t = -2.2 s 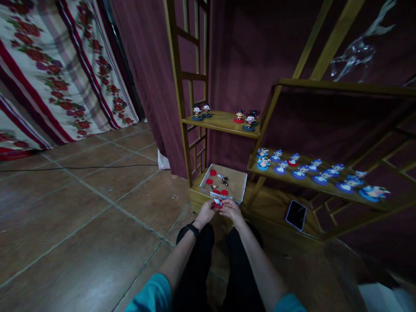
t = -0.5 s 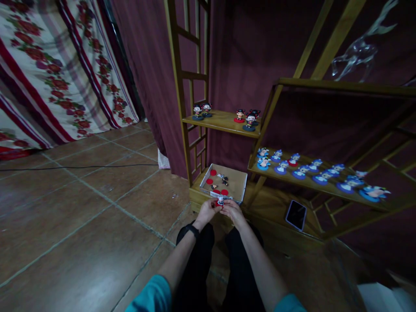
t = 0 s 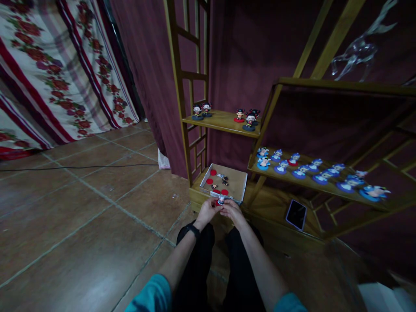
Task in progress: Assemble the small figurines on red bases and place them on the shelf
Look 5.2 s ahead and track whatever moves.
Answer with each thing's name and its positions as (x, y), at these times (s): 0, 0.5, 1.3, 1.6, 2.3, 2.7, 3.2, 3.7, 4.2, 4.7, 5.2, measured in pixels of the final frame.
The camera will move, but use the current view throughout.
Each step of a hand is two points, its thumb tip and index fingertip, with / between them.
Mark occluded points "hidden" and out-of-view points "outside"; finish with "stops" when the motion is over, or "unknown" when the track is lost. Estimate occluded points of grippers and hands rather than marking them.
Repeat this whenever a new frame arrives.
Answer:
white-haired figurine: (222, 199) (222, 201) (223, 201) (224, 204) (226, 207) (227, 208) (227, 209) (224, 206) stops

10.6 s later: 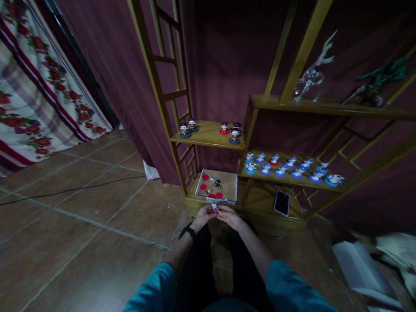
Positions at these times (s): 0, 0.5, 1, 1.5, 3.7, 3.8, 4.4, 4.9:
white-haired figurine: (214, 207) (215, 208) (214, 209) (212, 208) (209, 124) stops
left hand: (219, 216)/(217, 209) (219, 216)/(218, 209) (221, 216)/(218, 210) (219, 215)/(216, 210) (215, 131)/(207, 122) stops
right hand: (219, 214)/(219, 208) (220, 214)/(220, 209) (220, 214)/(220, 208) (222, 214)/(220, 209) (227, 215)/(224, 209) stops

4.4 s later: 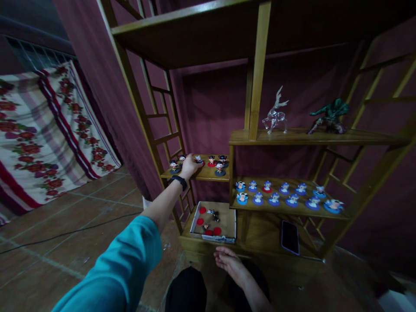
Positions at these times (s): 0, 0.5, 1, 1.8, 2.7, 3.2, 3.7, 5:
round red base: (217, 231) (217, 231) (217, 231) (217, 231) (216, 229) (204, 216) (201, 214) (209, 212)
left hand: (202, 165)/(194, 156) (204, 165)/(197, 156) (204, 166)/(196, 155) (192, 224)/(193, 219) (203, 213)/(203, 211) (205, 218)/(204, 215) (201, 216)/(199, 213) (209, 211)/(209, 212)
right hand: (222, 258)/(219, 251) (222, 257)/(218, 251) (221, 258)/(218, 250) (224, 239)/(223, 236) (217, 231)/(216, 225) (211, 220)/(207, 218) (210, 211)/(208, 210) (214, 211)/(215, 208)

